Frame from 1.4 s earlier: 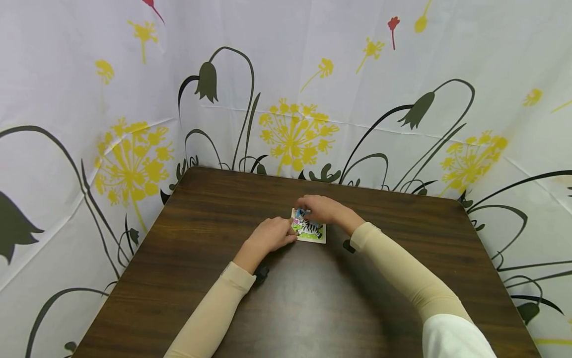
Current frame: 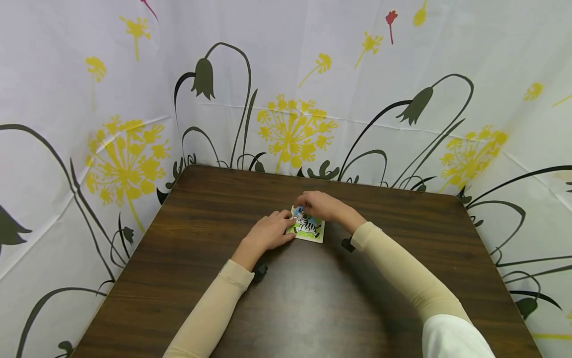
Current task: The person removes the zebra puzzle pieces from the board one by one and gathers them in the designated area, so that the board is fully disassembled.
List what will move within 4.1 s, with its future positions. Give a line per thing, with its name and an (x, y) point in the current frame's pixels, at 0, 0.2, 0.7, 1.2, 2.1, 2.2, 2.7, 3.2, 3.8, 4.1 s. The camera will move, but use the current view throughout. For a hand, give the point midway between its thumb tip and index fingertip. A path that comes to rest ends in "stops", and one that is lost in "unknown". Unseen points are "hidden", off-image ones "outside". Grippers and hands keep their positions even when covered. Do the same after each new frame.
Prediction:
blue corner puzzle piece with zebra head: (299, 211) (299, 211) (305, 211) (316, 207) (339, 199) (342, 200) (339, 208) stops
right hand: (287, 208) (287, 206) (294, 205) (308, 203) (332, 195) (334, 197) (331, 203) (328, 204) (326, 205) (321, 201)

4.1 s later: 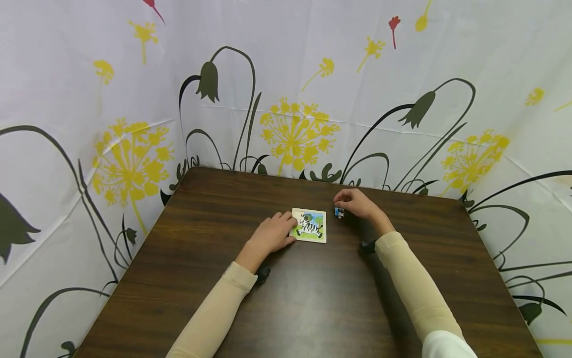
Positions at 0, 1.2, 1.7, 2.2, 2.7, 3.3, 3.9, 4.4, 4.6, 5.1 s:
right hand: (323, 203) (292, 218) (292, 218) (293, 218) (292, 217) (291, 216) (293, 213) stops

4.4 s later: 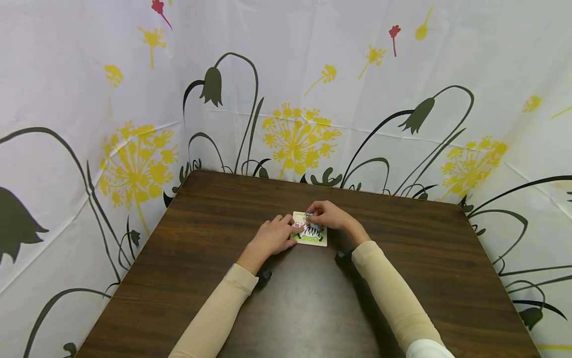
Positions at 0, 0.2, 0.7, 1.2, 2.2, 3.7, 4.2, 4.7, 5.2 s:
blue edge puzzle piece with dark green patch: (310, 216) (310, 215) (309, 213) (318, 208) (352, 212) (355, 216) stops
right hand: (295, 216) (295, 216) (295, 214) (304, 208) (338, 212) (343, 217) (345, 213) (318, 219) (304, 224)

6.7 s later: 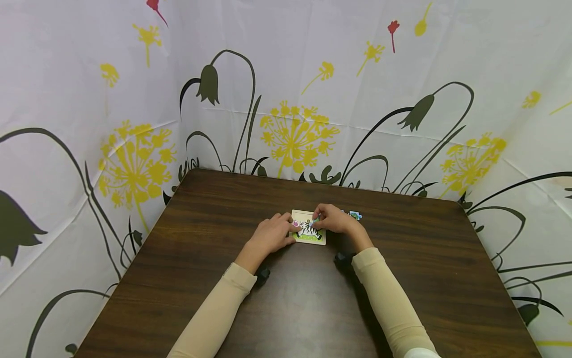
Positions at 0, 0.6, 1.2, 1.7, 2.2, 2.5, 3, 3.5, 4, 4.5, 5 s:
blue and green corner puzzle piece: (317, 220) (318, 219) (322, 216) (335, 214) (353, 212) (363, 212) (371, 215) (369, 216) (370, 216) (370, 216) hidden
right hand: (302, 222) (302, 222) (308, 217) (320, 215) (339, 214) (348, 213) (355, 215) (356, 216) (359, 216) (359, 215) (347, 210)

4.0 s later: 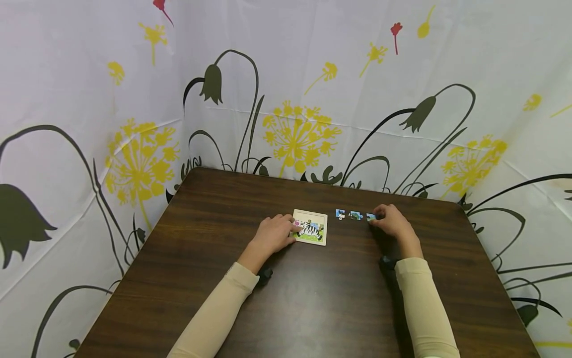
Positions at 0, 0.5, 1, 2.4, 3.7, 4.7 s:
right hand: (360, 216) (360, 215) (348, 210) (284, 222) stops

